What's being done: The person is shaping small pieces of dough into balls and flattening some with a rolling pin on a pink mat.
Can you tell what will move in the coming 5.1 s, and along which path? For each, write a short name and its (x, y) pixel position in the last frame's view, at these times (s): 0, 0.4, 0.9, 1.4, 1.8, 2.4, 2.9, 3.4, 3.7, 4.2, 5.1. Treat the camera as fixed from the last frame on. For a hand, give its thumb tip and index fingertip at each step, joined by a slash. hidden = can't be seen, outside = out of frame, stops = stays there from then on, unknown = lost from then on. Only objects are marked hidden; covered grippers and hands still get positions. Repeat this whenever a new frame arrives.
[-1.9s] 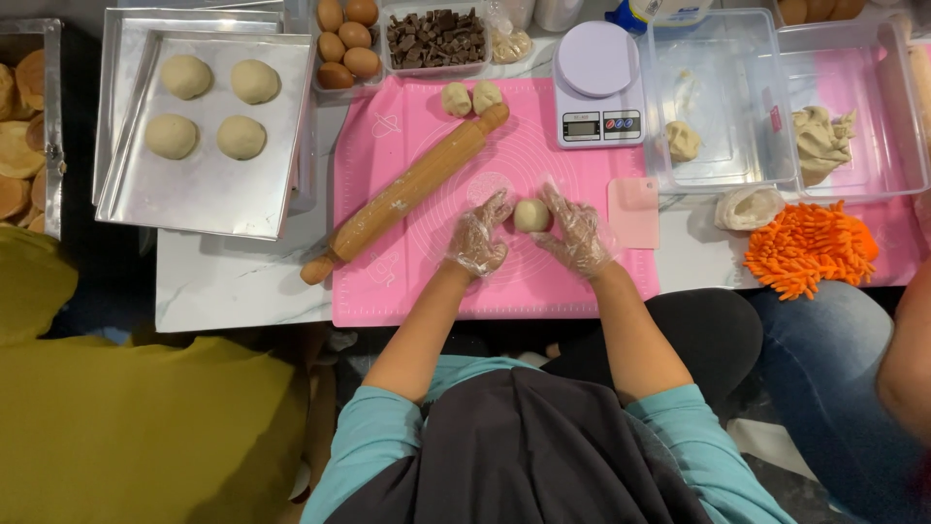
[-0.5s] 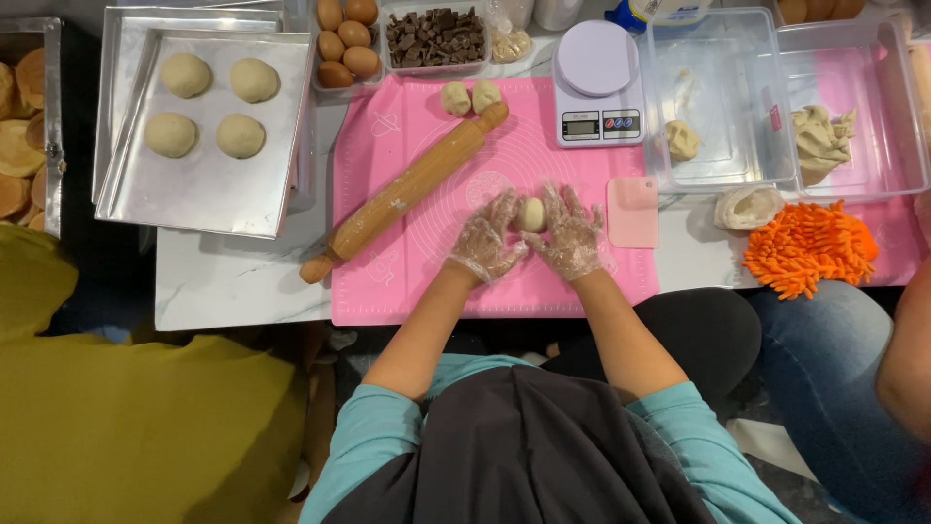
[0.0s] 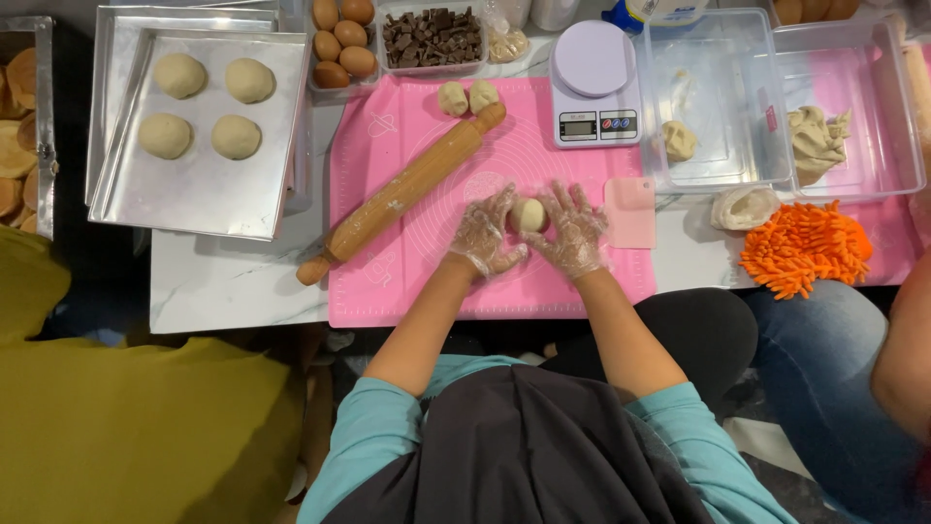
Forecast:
small round dough ball: (528, 215) (526, 215) (530, 217) (528, 220) (526, 221) (528, 218) (530, 220) (531, 220) (531, 221) (531, 220) (527, 238)
left hand: (525, 257)/(515, 194) (513, 252)/(496, 182) (522, 266)/(515, 191) (514, 262)/(503, 197) (496, 247)/(483, 196) (492, 256)/(503, 181) (505, 266)/(516, 195) (522, 266)/(524, 202) (520, 277)/(509, 214) (518, 278)/(497, 208) (467, 212)/(478, 185)
right hand: (519, 241)/(535, 195) (512, 245)/(535, 201) (519, 233)/(538, 189) (510, 237)/(525, 199) (509, 244)/(530, 193) (504, 267)/(504, 216) (520, 254)/(531, 200) (515, 247)/(535, 200) (520, 255)/(549, 205) (512, 247)/(553, 192) (509, 234)/(498, 231)

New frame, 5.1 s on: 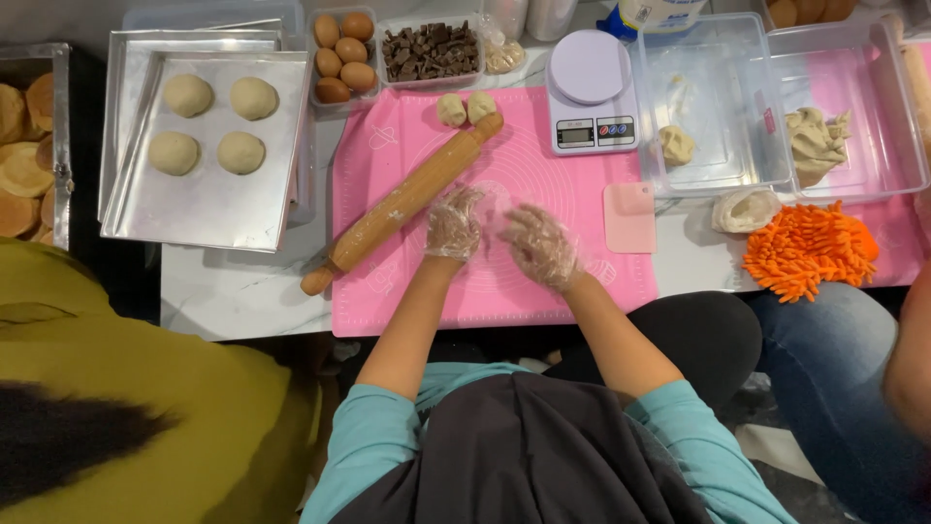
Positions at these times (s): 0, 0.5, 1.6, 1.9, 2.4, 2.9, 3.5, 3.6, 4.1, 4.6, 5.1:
small round dough ball: (527, 243) (548, 249) (575, 223) (569, 230) (540, 247) (549, 247) (538, 253) (563, 231) (532, 256) (541, 239) (520, 239)
left hand: (469, 219)/(479, 193) (474, 223)/(481, 201) (474, 220)/(481, 201) (475, 219)/(482, 200) (475, 218)/(480, 201) (475, 220)/(481, 202) (474, 220)/(480, 201) (474, 220)/(481, 202) (476, 220)/(483, 202) (476, 218)/(481, 199) (515, 260)/(489, 203)
right hand: (510, 240)/(498, 237) (536, 249)/(539, 234) (538, 217)/(561, 201) (536, 226)/(562, 223) (517, 243)/(507, 221) (544, 248)/(549, 235) (523, 233)/(524, 211) (535, 229)/(557, 217) (515, 262)/(513, 241) (520, 237)/(529, 223) (507, 272)/(545, 210)

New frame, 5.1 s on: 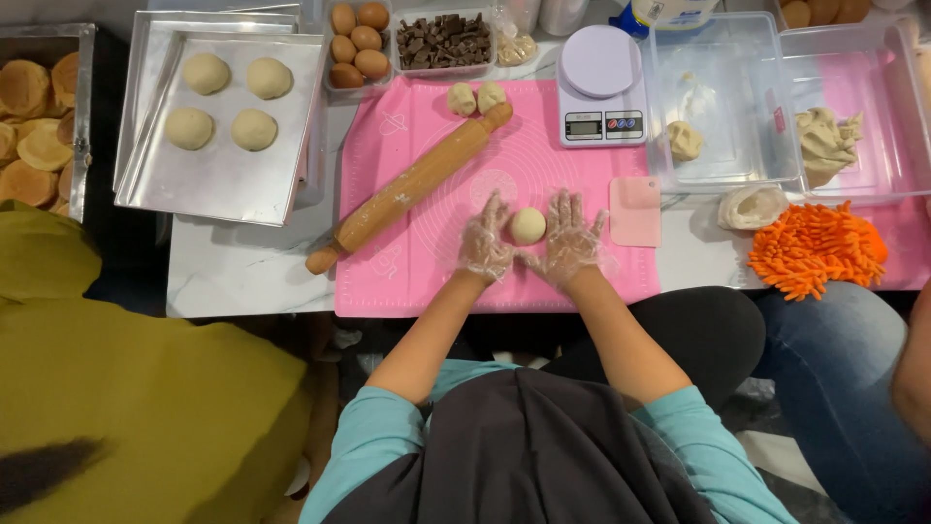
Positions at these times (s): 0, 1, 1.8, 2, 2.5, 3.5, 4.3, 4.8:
left hand: (521, 247)/(498, 188) (514, 254)/(513, 190) (505, 244)/(497, 184) (511, 251)/(508, 184) (510, 238)/(508, 184) (524, 247)/(522, 186) stops
right hand: (513, 258)/(553, 198) (517, 237)/(551, 190) (518, 232)/(545, 191) (523, 244)/(550, 186) (531, 231)/(543, 189) (527, 254)/(538, 192) (544, 237)/(547, 208) (525, 258)/(550, 197)

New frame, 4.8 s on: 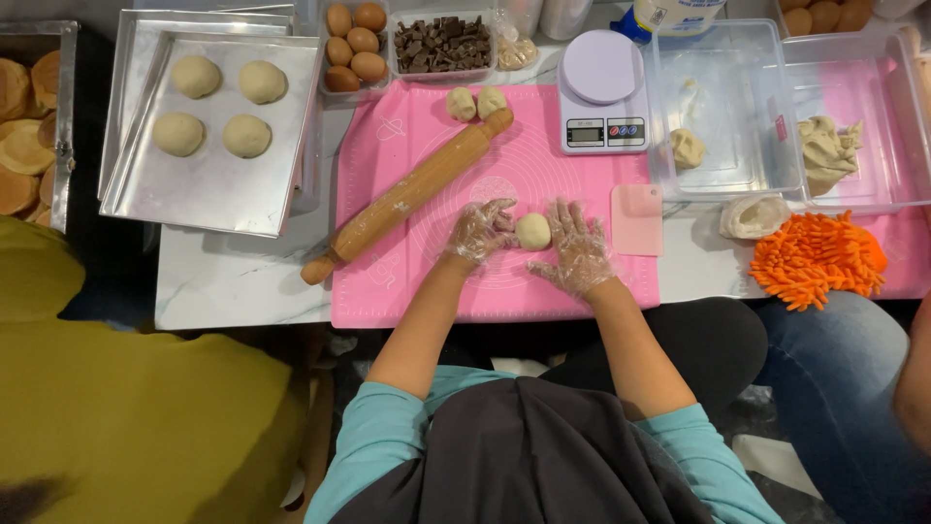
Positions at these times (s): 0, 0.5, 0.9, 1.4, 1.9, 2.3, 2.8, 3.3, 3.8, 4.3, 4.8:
small round dough ball: (532, 231) (569, 236) (582, 229) (555, 243) (566, 237) (585, 228) (550, 246) (573, 241) (550, 245) (573, 235) (545, 258)
left hand: (516, 241)/(515, 200) (494, 214)/(501, 194) (495, 215)/(502, 197) (485, 212)/(491, 200) (490, 212)/(494, 199) stops
right hand: (525, 270)/(550, 208) (539, 237)/(566, 223) (558, 222)/(572, 216) (532, 228)/(527, 220) (549, 236)/(555, 224) (554, 223)/(574, 215) (525, 241)/(514, 236) (557, 238)/(566, 230) (525, 238)/(521, 220) (547, 231)/(566, 215) (514, 253)/(513, 234)

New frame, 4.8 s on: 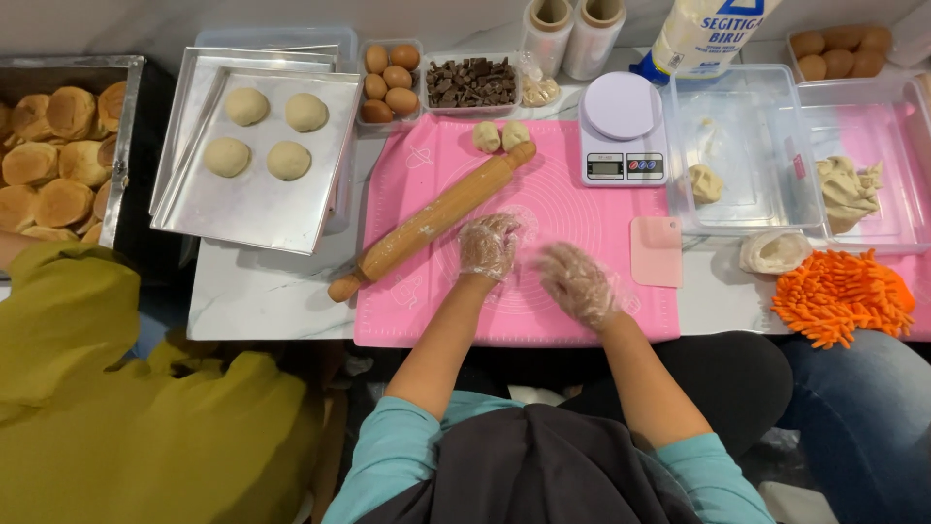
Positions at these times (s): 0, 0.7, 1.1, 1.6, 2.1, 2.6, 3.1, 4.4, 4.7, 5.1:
small round dough ball: (561, 281) (557, 260) (550, 256) (586, 256) (593, 239) (561, 266) (580, 257) (565, 266) stops
left hand: (511, 237)/(515, 227) (498, 244)/(494, 219) stops
right hand: (531, 275)/(531, 257) (531, 253)/(528, 234) (525, 252)/(522, 232) (562, 261)/(574, 242) (562, 232)/(581, 216) (531, 263)/(526, 247) (565, 267)/(572, 239) (539, 272)/(539, 260) (539, 261)/(527, 249) (532, 271)/(529, 257)

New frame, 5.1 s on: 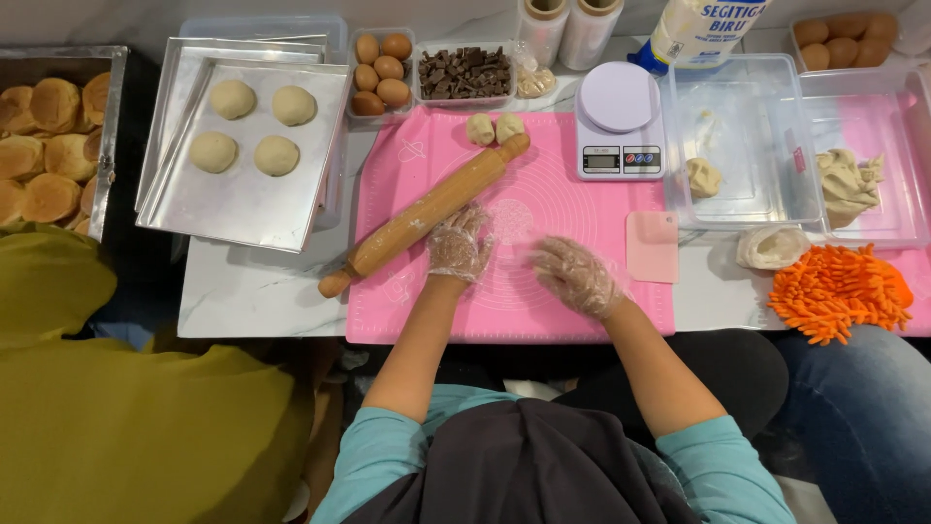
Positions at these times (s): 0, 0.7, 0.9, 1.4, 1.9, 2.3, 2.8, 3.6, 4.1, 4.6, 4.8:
small round dough ball: (557, 271) (559, 269) (594, 238) (567, 263) (583, 252) (593, 244) (567, 264) (580, 248) (571, 261) (561, 265) (584, 249)
right hand: (527, 272)/(524, 258) (538, 273)/(530, 265) (570, 233)/(582, 230) (539, 259)/(535, 247) (551, 256)/(577, 234) (559, 242)/(578, 229) (540, 268)/(538, 249) (544, 247)/(560, 222) (562, 264)/(558, 244) (540, 265)/(528, 247) (560, 247)/(572, 235)

